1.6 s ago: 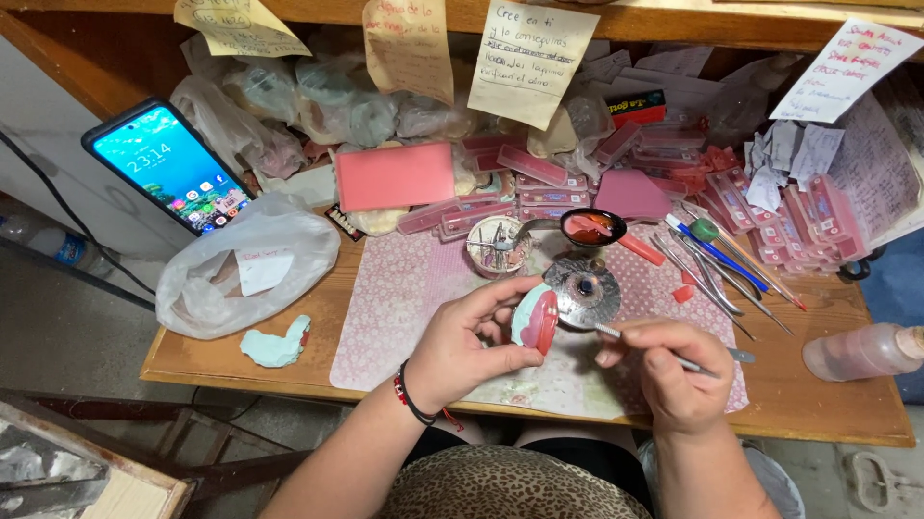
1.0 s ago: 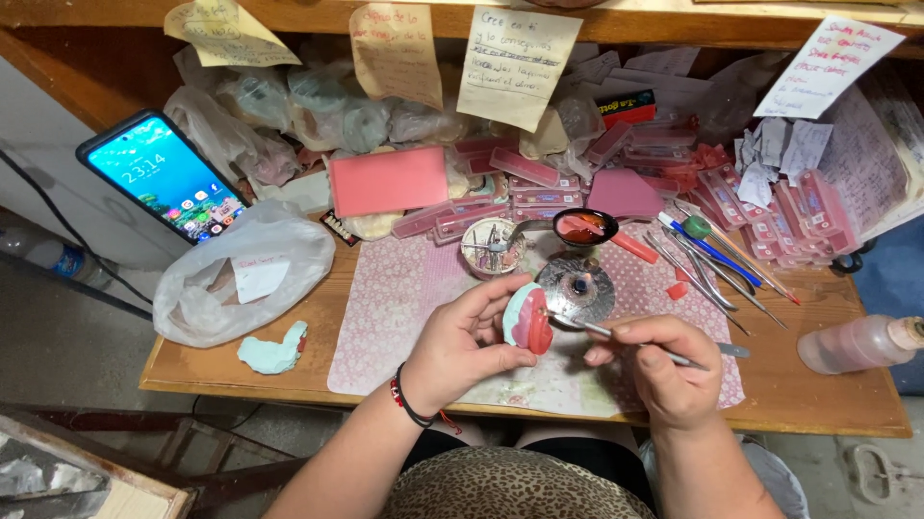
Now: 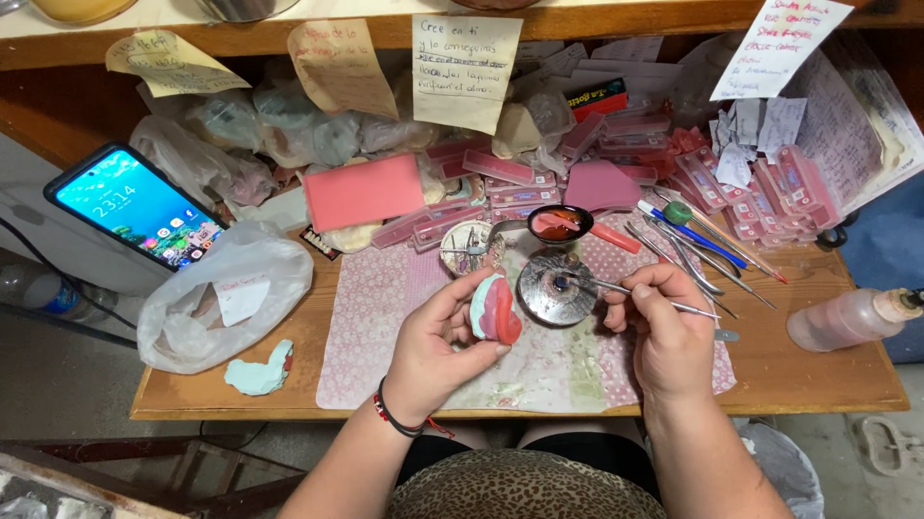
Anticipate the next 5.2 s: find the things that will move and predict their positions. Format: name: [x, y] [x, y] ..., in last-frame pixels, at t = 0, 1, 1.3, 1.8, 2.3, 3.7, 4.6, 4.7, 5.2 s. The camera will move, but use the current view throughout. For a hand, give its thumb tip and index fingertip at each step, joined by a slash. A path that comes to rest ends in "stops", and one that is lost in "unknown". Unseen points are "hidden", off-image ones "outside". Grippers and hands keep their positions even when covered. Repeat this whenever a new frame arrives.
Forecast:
metal wax spatula: [640, 296] [631, 257] [606, 315] [600, 327] [601, 332] [603, 334] [634, 295] stops
right hand: [635, 291]/[628, 283] [644, 253]/[630, 247] [623, 314]/[604, 309] [611, 334]/[594, 324] [617, 337]/[598, 330] [613, 344]/[598, 331] [634, 289]/[624, 285] [634, 289]/[625, 285] [639, 288]/[630, 281]

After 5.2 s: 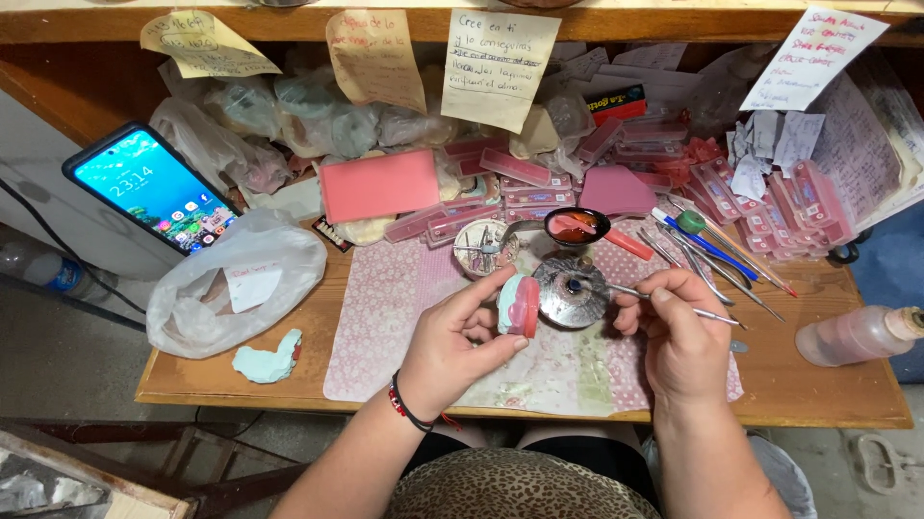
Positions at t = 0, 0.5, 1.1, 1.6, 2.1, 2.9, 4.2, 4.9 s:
metal wax spatula: [654, 300] [648, 261] [619, 319] [617, 324] [617, 314] [648, 266] [615, 337] [614, 344]
right hand: [655, 294]/[645, 287] [650, 256]/[640, 248] [628, 326]/[611, 314] [625, 335]/[608, 322] [627, 317]/[610, 306] [664, 266]/[647, 253] [631, 351]/[614, 330] [629, 359]/[613, 345]

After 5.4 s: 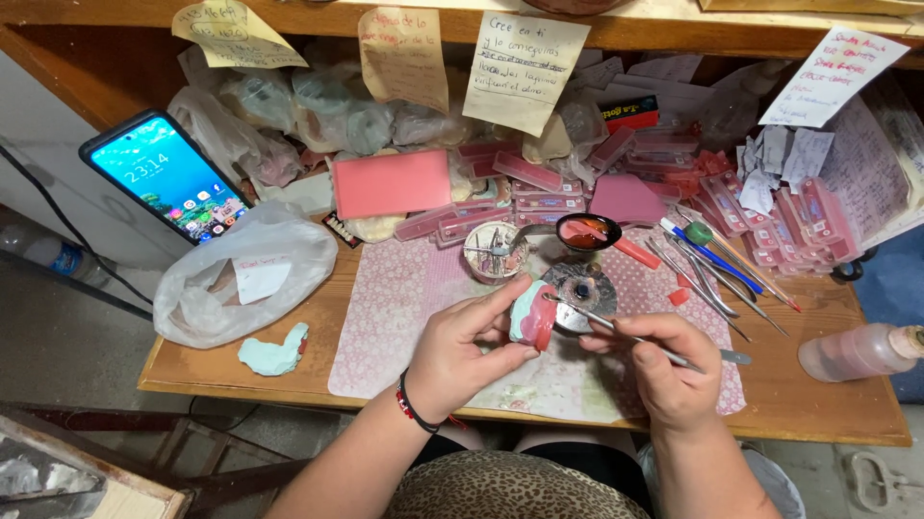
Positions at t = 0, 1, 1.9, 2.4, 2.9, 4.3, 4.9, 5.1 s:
metal wax spatula: [624, 333] [668, 281] [661, 311] [664, 311] [665, 312] [635, 352] stops
right hand: [640, 351]/[626, 327] [673, 290]/[665, 275] [656, 305]/[643, 296] [660, 307]/[648, 297] [661, 308]/[648, 298] [640, 360]/[617, 347] [631, 360]/[608, 347] [630, 358]/[606, 346]

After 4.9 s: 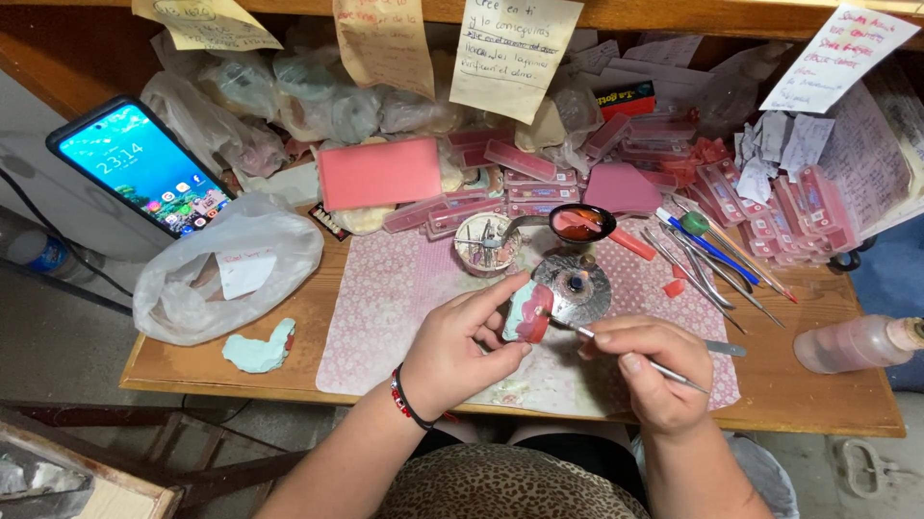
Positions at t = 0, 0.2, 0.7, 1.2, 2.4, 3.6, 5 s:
metal wax spatula: [621, 347] [621, 349] [622, 349] [628, 333] [642, 305] [625, 337] [621, 333]
right hand: [624, 357]/[600, 344] [622, 355]/[598, 342] [627, 356]/[601, 341] [634, 335]/[615, 322] [660, 309]/[637, 293] [637, 349]/[619, 333] [637, 350]/[621, 328]

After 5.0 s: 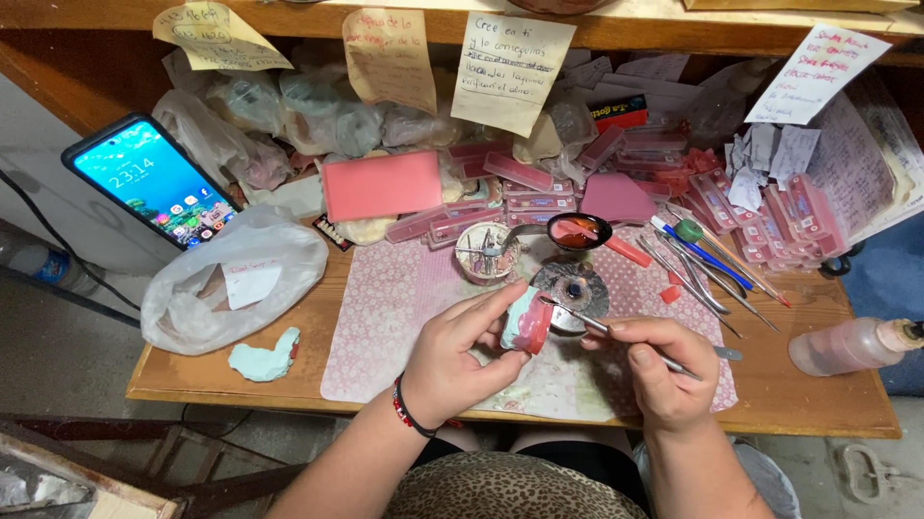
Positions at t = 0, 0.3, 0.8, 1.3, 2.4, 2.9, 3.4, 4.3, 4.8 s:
metal wax spatula: [618, 336] [645, 313] [642, 271] [616, 338] [618, 336] [616, 324] [611, 344] [613, 351] [613, 323]
right hand: [634, 352]/[619, 331] [644, 313]/[629, 298] [651, 272]/[638, 261] [630, 349]/[614, 334] [634, 349]/[619, 332] [636, 333]/[620, 318] [628, 362]/[611, 341] [627, 370]/[609, 354] [629, 340]/[611, 316]

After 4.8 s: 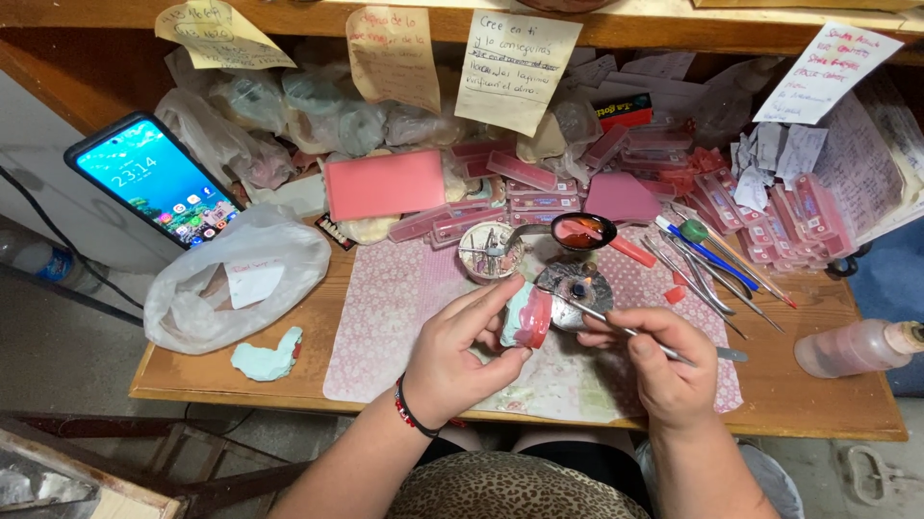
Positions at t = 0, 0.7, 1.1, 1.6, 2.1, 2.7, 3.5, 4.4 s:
metal wax spatula: [616, 324] [655, 305] [659, 306] [653, 270] [630, 329] [624, 330] [626, 343] [623, 336]
left hand: [518, 350]/[518, 282] [514, 347]/[498, 277] [515, 348]/[506, 280] [525, 350]/[521, 277] stops
right hand: [633, 342]/[615, 318] [660, 302]/[653, 296] [665, 302]/[657, 296] [660, 270]/[650, 259] [645, 341]/[631, 327] [636, 343]/[624, 329] [643, 357]/[628, 346] [644, 351]/[627, 331]

